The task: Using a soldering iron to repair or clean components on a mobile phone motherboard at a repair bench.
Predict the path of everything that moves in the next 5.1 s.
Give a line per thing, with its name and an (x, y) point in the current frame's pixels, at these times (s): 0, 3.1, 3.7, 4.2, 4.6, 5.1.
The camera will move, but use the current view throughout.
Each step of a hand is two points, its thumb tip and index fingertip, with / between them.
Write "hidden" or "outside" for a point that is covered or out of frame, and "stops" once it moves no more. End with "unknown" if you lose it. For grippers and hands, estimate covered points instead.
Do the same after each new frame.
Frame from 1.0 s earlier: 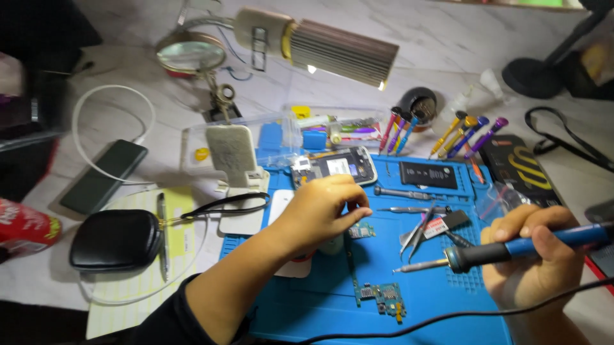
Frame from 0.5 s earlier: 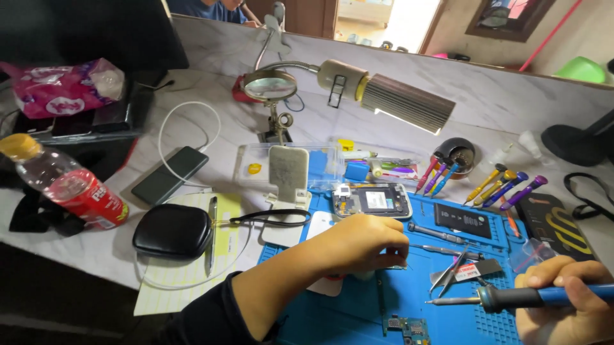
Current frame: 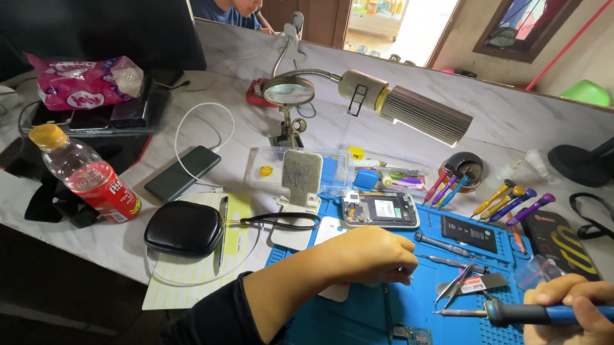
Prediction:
blue-handled soldering iron: (537, 314) (536, 323) (493, 317) (484, 314) (481, 309) (477, 307)
thin solder wire: hidden (416, 261) (411, 274) (408, 284) stops
left hand: (404, 281)/(399, 275) (407, 254)/(401, 245) (383, 264)/(388, 267) (380, 268)/(387, 273) (377, 265)/(387, 273) (374, 267)/(387, 274)
right hand: (572, 289)/(571, 303) (587, 314)/(576, 320) (521, 314)/(522, 315) (513, 311)/(514, 311) (509, 306)/(507, 307) (505, 303)/(504, 306)

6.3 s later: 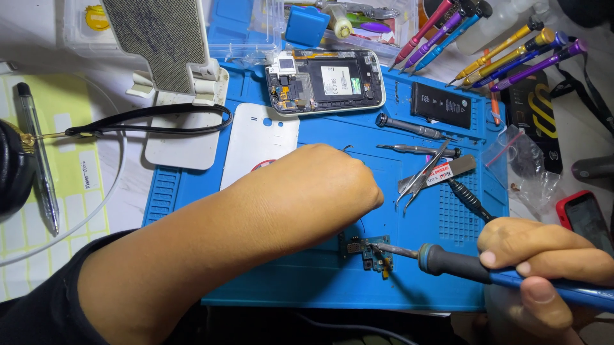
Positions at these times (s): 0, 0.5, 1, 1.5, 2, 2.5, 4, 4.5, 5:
blue-handled soldering iron: (479, 268) (476, 271) (478, 273) (475, 272) (475, 274) (475, 274) (480, 271) (489, 271) (497, 282)
left hand: (318, 201)/(341, 213) (312, 204)/(338, 214) (310, 205)/(338, 216) (318, 206)/(340, 216) (322, 207)/(340, 216) (320, 205)/(338, 218) (322, 201)/(340, 209) (350, 166)/(368, 164) (338, 158)/(350, 162)
right hand: (534, 271)/(526, 271) (530, 276)/(524, 272) (534, 279)/(526, 274) (529, 276)/(524, 271) (525, 279)/(519, 274) (531, 281)/(523, 274) (543, 279)/(528, 274) (551, 276)/(539, 271) (558, 288)/(546, 289)

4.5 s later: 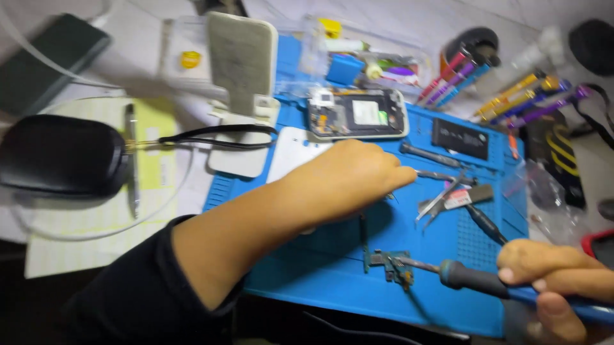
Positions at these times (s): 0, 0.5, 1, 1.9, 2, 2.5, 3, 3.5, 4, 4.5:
blue-handled soldering iron: (496, 285) (499, 289) (488, 285) (485, 282) (482, 282) (488, 285) (482, 284) (483, 284) stops
left hand: (373, 186)/(388, 185) (363, 179)/(374, 182) (361, 180)/(377, 177) stops
right hand: (551, 289)/(542, 287) (551, 293)/(542, 296) (535, 291)/(529, 290) (535, 287)/(529, 286) (531, 288)/(526, 285) (536, 290)/(530, 289) (529, 288)/(525, 289) (531, 289)/(525, 288) (533, 289)/(526, 289) (535, 289)/(529, 291)

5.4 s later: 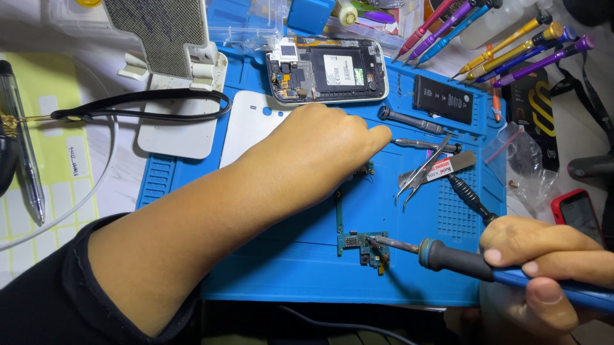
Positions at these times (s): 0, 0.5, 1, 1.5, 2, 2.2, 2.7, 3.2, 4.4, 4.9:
blue-handled soldering iron: (482, 266) (492, 270) (485, 270) (480, 269) (485, 279) (486, 273) (479, 272) (479, 271) (552, 288) (574, 297)
left hand: (335, 150)/(352, 149) (335, 150)/(352, 149) (333, 150)/(351, 150) (333, 152)/(352, 149) (333, 151)/(350, 150) (333, 150)/(349, 151) (332, 151)/(347, 151) (337, 153)/(349, 151) (351, 174)/(357, 149) (352, 164)/(346, 154)
right hand: (545, 272)/(531, 272) (558, 275)/(540, 277) (549, 274)/(534, 276) (540, 276)/(529, 274) (547, 288)/(531, 284) (551, 281)/(536, 282) (537, 277)/(528, 279) (538, 280)/(527, 278) (597, 289)/(572, 286) outside/(587, 294)

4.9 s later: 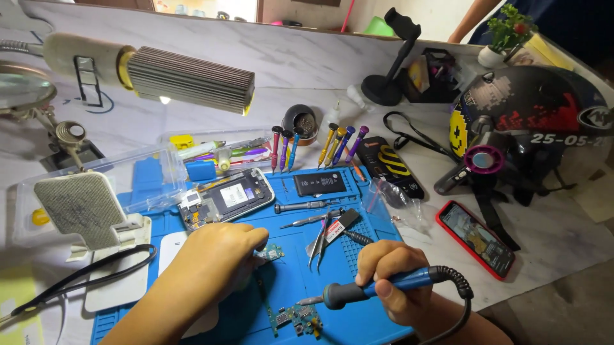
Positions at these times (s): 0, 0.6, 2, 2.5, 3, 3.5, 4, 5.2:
blue-handled soldering iron: (366, 289) (368, 291) (373, 273) (366, 279) (361, 284) (332, 275) (336, 281) (341, 277)
left hand: (255, 259)/(245, 254) (261, 255)/(244, 253) (257, 252)/(241, 248) (228, 262)/(241, 253) (238, 264)/(244, 263) (243, 264)/(245, 262) (235, 264)/(243, 256) (234, 265)/(241, 259)
right hand: (380, 280)/(378, 284) (383, 281)/(382, 276) (404, 260)/(410, 246) unknown

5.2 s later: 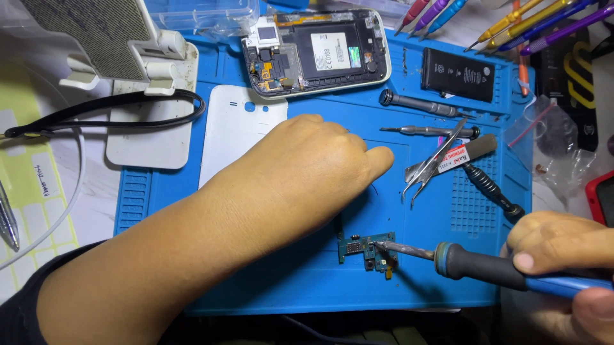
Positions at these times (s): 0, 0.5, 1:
blue-handled soldering iron: (511, 274) (526, 288) (538, 300)

